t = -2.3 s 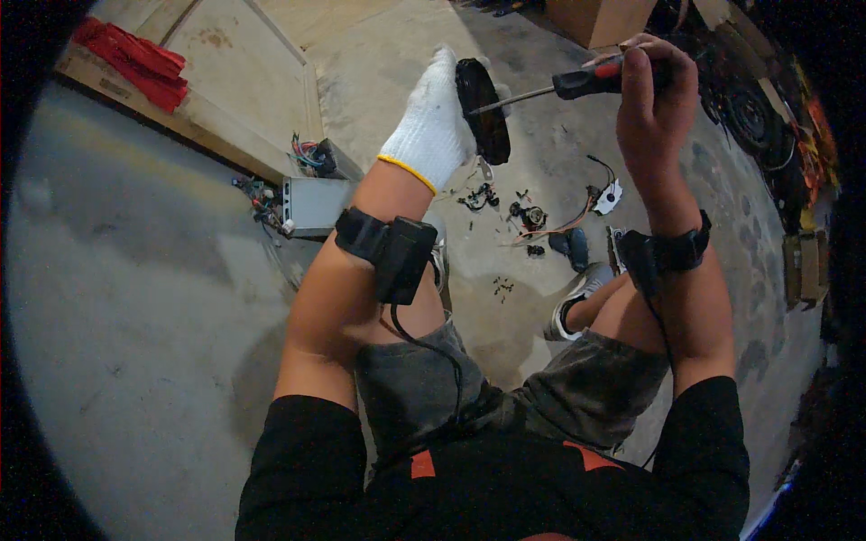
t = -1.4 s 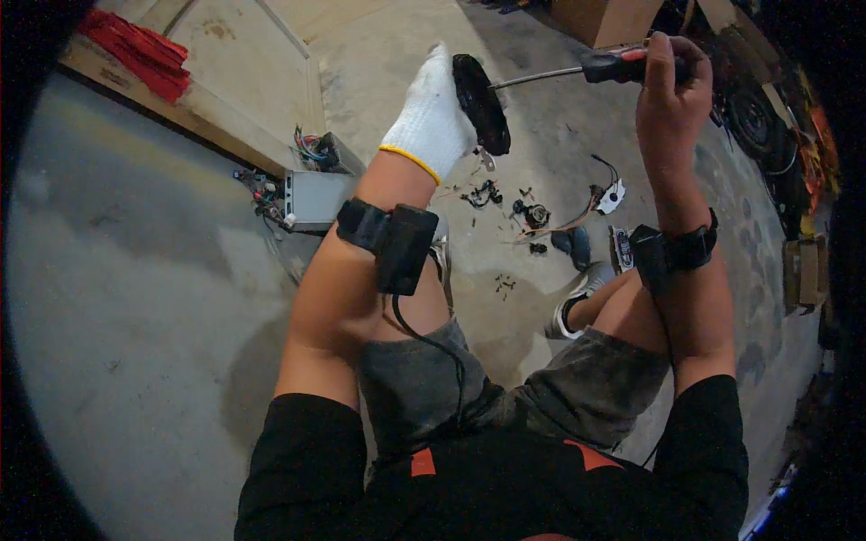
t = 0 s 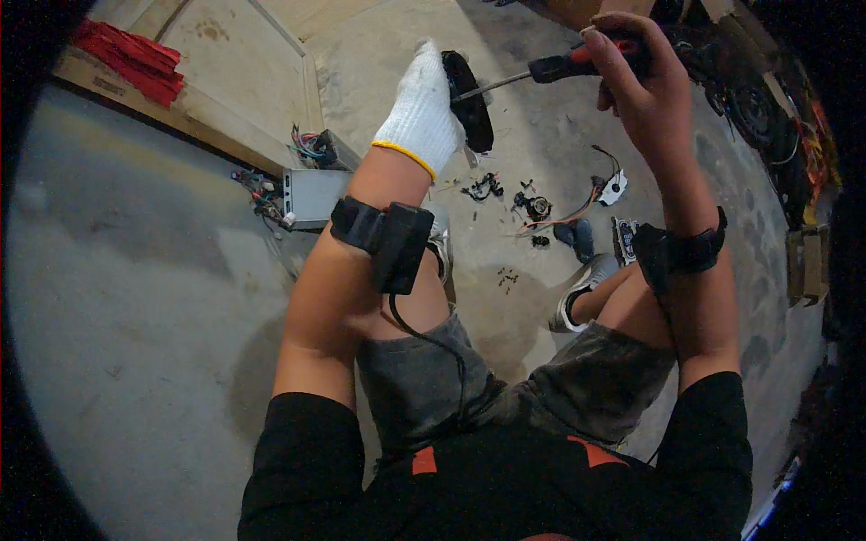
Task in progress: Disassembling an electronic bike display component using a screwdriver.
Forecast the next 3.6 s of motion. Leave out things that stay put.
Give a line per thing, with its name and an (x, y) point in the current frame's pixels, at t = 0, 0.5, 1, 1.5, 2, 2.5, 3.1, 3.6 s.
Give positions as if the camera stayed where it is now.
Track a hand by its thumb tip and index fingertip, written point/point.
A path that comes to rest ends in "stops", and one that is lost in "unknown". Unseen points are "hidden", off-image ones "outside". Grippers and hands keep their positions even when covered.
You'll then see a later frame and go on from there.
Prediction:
black oval bike display unit: (470, 101) (455, 100) (455, 107) (452, 106) stops
screwdriver with black and red handle: (547, 69) (543, 79) (544, 87) (541, 86) (541, 81) (539, 64) (534, 73) (541, 77)
left hand: (423, 48)/(463, 59) (415, 46)/(452, 57) (424, 53)/(455, 68) (420, 51)/(450, 65) (418, 49)/(451, 62) (409, 48)/(446, 57) stops
right hand: (597, 34)/(596, 22) (596, 59)/(586, 25) (587, 52)/(581, 53) (581, 55)/(586, 39) (571, 84)/(573, 64) (604, 52)/(599, 4) (578, 47)/(573, 29) (580, 47)/(574, 37)

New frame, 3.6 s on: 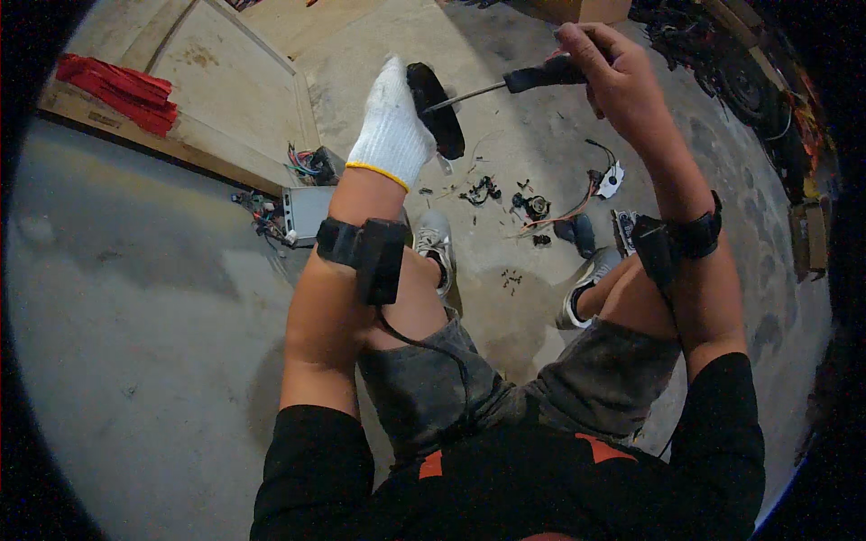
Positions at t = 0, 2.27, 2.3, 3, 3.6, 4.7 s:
black oval bike display unit: (436, 111) (453, 109) (453, 109) (496, 117) (497, 119) (477, 89)
screwdriver with black and red handle: (521, 80) (572, 67) (580, 66) (535, 118) (525, 126) (515, 115)
left hand: (390, 64)/(430, 68) (404, 61)/(450, 66) (404, 61)/(450, 66) (459, 59)/(505, 75) (469, 57)/(502, 79) (421, 39)/(471, 59)
right hand: (556, 45)/(551, 35) (610, 14)/(613, 11) (624, 7)/(626, 4) (499, 126)/(496, 105) (500, 131)/(500, 114) (484, 115)/(488, 103)

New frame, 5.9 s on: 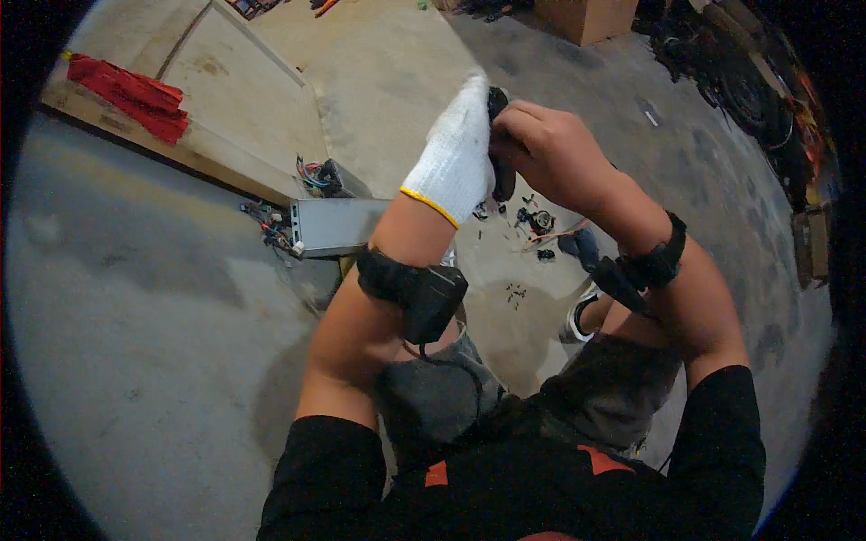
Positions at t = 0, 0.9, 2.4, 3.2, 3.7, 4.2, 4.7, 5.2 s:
black oval bike display unit: (499, 143) (490, 140) (498, 142) hidden hidden hidden (460, 112) (456, 113)
screwdriver with black and red handle: hidden hidden hidden (584, 178) (589, 142) (592, 106) (593, 71) (552, 99)
left hand: (472, 79)/(502, 101) (464, 76)/(481, 93) (471, 84)/(500, 105) (469, 61)/(499, 102) (421, 76)/(446, 115) (408, 81)/(438, 108) (410, 63)/(449, 71) (445, 71)/(454, 83)
right hand: (501, 145)/(505, 129) (501, 142)/(506, 134) (503, 154)/(506, 145) (532, 106)/(541, 120) (523, 289)/(532, 295) (524, 218)/(536, 208) (618, 36)/(630, 38) (596, 53)/(607, 42)

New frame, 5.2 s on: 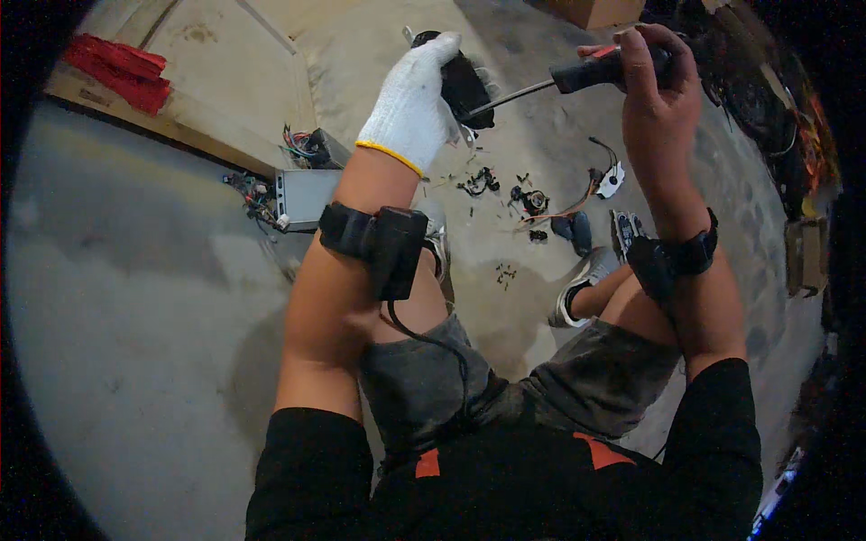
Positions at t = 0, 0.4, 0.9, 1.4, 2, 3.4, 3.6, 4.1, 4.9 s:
black oval bike display unit: (460, 84) (466, 87) (473, 89) (473, 89) (472, 90) (435, 101) (437, 99) stops
screwdriver with black and red handle: (568, 78) (575, 78) (580, 78) (579, 79) (578, 85) (534, 95) (531, 87) (532, 87) (541, 87)
left hand: (451, 39)/(460, 53) (454, 41)/(460, 53) (462, 44)/(468, 58) (461, 44)/(465, 56) (463, 44)/(470, 58) (428, 57)/(426, 65) (429, 54)/(429, 64) (430, 51)/(425, 62) (423, 47)/(423, 56)
right hand: (621, 37)/(632, 28) (643, 38)/(644, 29) (649, 43)/(647, 29) (651, 50)/(656, 36) (651, 52)/(653, 37) (584, 61)/(580, 47) (574, 57)/(569, 30) (606, 54)/(594, 18) (613, 57)/(599, 24)

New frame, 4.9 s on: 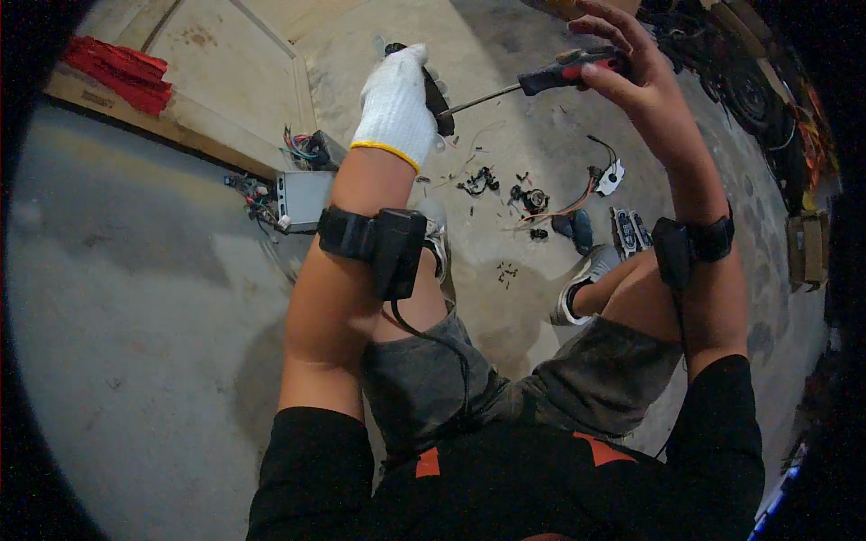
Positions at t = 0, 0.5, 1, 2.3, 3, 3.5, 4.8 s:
black oval bike display unit: (433, 92) (433, 88) (432, 91) (432, 92) (444, 93) (461, 92) (486, 100)
screwdriver with black and red handle: (534, 83) (544, 76) (544, 81) (537, 78) (551, 71) (566, 66) (590, 46)
left hand: (419, 47)/(420, 56) (411, 40)/(420, 48) (424, 45)/(428, 57) (419, 47)/(430, 60) (432, 46)/(439, 56) (439, 44)/(450, 57) (466, 27)/(522, 63)
right hand: (604, 51)/(591, 19) (609, 27)/outside (575, 65)/(569, 42) (585, 42)/(576, 25) (599, 35)/(600, 22) (611, 28)/(611, 31) (647, 16)/(647, 28)

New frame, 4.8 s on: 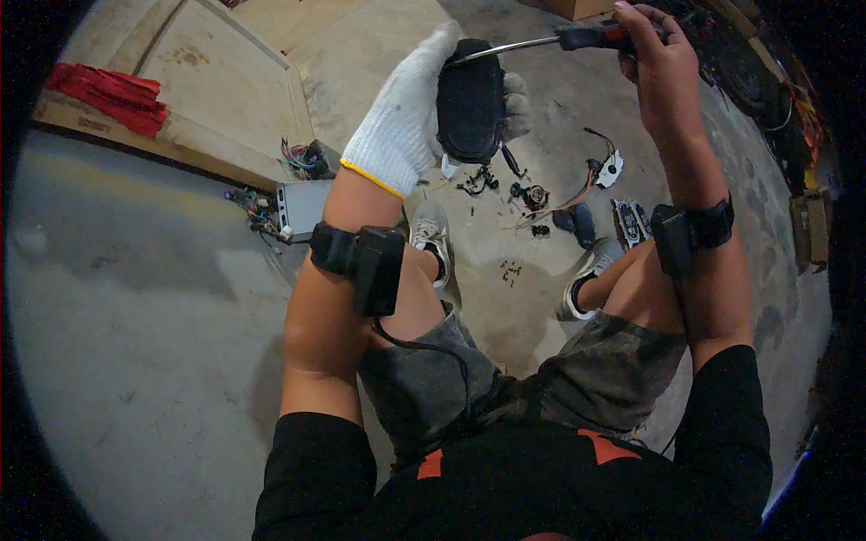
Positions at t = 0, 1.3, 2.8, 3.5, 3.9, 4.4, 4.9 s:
black oval bike display unit: (470, 101) (476, 93) (487, 113) (464, 116) (432, 122) (421, 112) (410, 102)
screwdriver with black and red handle: (571, 38) (561, 90) (572, 161) (556, 158) (548, 179) (542, 195) (537, 206)
left hand: (444, 29)/(503, 61) (488, 50)/(499, 63) (512, 87)/(503, 102) (483, 84)/(484, 105) (412, 68)/(424, 91) (392, 94)/(405, 110) (393, 74)/(408, 84)
right hand: (626, 1)/(627, 14) (497, 83)/(516, 56) (513, 102)/(511, 99) (489, 103)/(495, 102) (503, 174)/(508, 170) (525, 280)/(528, 276) (510, 188)/(500, 163)

